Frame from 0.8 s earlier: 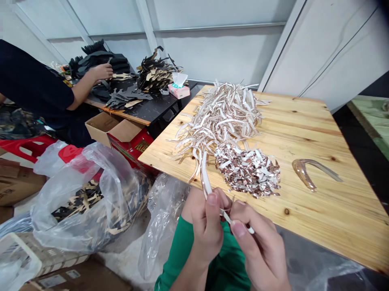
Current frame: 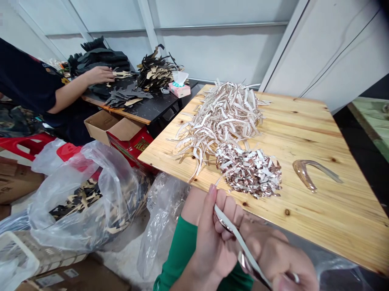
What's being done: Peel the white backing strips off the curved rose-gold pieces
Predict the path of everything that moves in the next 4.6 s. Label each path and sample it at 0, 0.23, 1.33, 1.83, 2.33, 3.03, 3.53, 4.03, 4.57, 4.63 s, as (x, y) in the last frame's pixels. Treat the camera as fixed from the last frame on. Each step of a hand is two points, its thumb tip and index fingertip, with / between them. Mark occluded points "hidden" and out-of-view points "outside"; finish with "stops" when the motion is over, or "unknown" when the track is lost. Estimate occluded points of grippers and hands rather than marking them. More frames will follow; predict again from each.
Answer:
curved rose-gold strip with white backing: (226, 221) (222, 217) (202, 212) (201, 194) (206, 187) (198, 199) (209, 181) (209, 178) (186, 173) (179, 175)
short white backing strip: (258, 271) (255, 255) (245, 211) (250, 222) (253, 221) (258, 220) (252, 235) hidden hidden hidden
left hand: (222, 186)/(213, 221) (221, 185)/(209, 213) (241, 211)/(224, 218) (220, 197)/(223, 220) (212, 183)/(217, 218) (227, 198)/(233, 216) (223, 186)/(228, 209) (221, 184)/(225, 209) (191, 170)/(199, 193) (187, 171)/(196, 193)

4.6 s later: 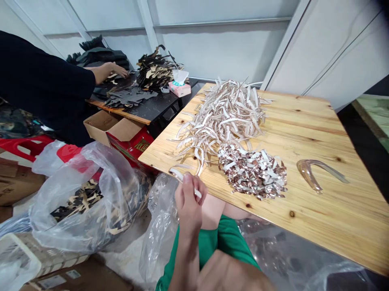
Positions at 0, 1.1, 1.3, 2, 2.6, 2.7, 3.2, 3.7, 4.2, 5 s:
curved rose-gold strip with white backing: (182, 177) (203, 152) hidden hidden hidden hidden hidden hidden hidden hidden
short white backing strip: hidden (273, 212) (276, 196) hidden hidden hidden hidden hidden hidden hidden
small stack of curved rose-gold strips: (305, 167) (305, 167) (305, 167) (305, 167) (305, 167) (305, 167) (308, 163) (299, 163) (329, 170) (306, 176)
left hand: (190, 173)/(199, 195) (213, 167)/(213, 164) (212, 164)/(210, 162) (204, 154)/(205, 161) (229, 154)/(230, 150) (228, 154)/(229, 150) (224, 173)/(221, 163) (270, 199)/(283, 206) (339, 248)/(346, 260) (341, 233)/(343, 243)
right hand: outside (273, 213)/(262, 222) (284, 210)/(260, 199) (283, 181)/(275, 187) (249, 181)/(275, 170) (242, 187)/(275, 167) (305, 172)/(308, 181) (333, 178)/(341, 187) outside/(386, 182) (362, 194)/(347, 189)

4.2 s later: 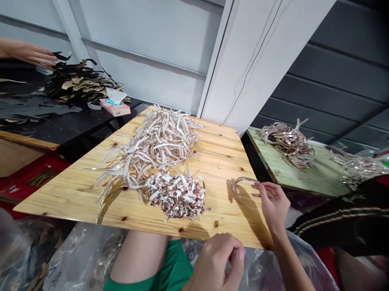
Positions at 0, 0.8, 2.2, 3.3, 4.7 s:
small stack of curved rose-gold strips: (236, 183) (228, 189) (232, 192) (230, 196) (230, 196)
curved rose-gold strip with white backing: hidden hidden hidden (220, 211) (132, 249)
left hand: (237, 252)/(241, 262) (243, 235)/(245, 243) (245, 229)/(246, 228) (225, 217)/(227, 203) (153, 213)/(176, 210)
right hand: (259, 184)/(260, 186) (254, 196)/(248, 194) (238, 184)/(240, 187) (232, 206)/(229, 208) (166, 238)/(146, 228)

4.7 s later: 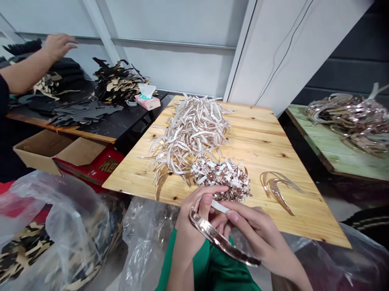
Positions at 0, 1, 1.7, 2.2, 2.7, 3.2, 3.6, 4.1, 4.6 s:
curved rose-gold strip with white backing: (198, 220) (202, 223) (203, 217) (202, 208) (203, 207) (212, 200) (209, 195) (214, 195) (215, 217)
left hand: (210, 192)/(225, 191) (208, 197)/(218, 186) (209, 212)/(203, 243) (238, 238)/(224, 251) (222, 219)/(220, 238) (207, 212)/(216, 229) (243, 235)/(226, 229) (218, 213)/(224, 233) (200, 212)/(216, 237)
right hand: (225, 214)/(208, 205) (224, 226)/(208, 206) (231, 235)/(223, 194) (226, 242)/(227, 189) (233, 229)/(242, 192) (254, 219)/(244, 220) (229, 222)/(235, 242) (241, 229)/(249, 252) (251, 222)/(245, 248)

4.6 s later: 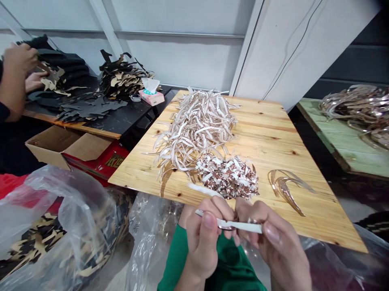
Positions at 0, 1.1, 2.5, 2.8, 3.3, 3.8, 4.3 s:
curved rose-gold strip with white backing: (222, 217) (226, 226) (301, 243) (281, 220) (278, 230) (239, 195) (255, 215)
short white backing strip: (248, 227) (276, 254) hidden hidden hidden hidden hidden
left hand: (207, 212)/(223, 238) (190, 192)/(200, 222) (257, 202)/(259, 237) (237, 191)/(259, 222) (306, 229)/(282, 199) (279, 202)/(270, 188) (287, 203)/(293, 204)
right hand: (263, 225)/(255, 252) (287, 242)/(289, 266) (241, 195)/(239, 178) (263, 203)/(256, 200) (275, 221)/(268, 225) (280, 224)/(275, 243) (288, 218)/(278, 233)

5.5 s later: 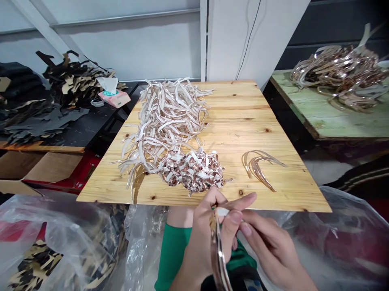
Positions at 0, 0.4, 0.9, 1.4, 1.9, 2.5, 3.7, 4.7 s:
curved rose-gold strip with white backing: (216, 222) (232, 231) (220, 198) (219, 203) (228, 211) (204, 228) (229, 217) (212, 220)
left hand: (237, 211)/(253, 195) (241, 216)/(252, 193) (254, 226)/(238, 250) (258, 240)/(238, 253) (256, 255)/(236, 265) (261, 284)/(232, 282) (216, 241)/(204, 261) (245, 226)/(234, 239)
right hand: (238, 227)/(223, 223) (243, 213)/(246, 219) (266, 238)/(285, 258) unknown

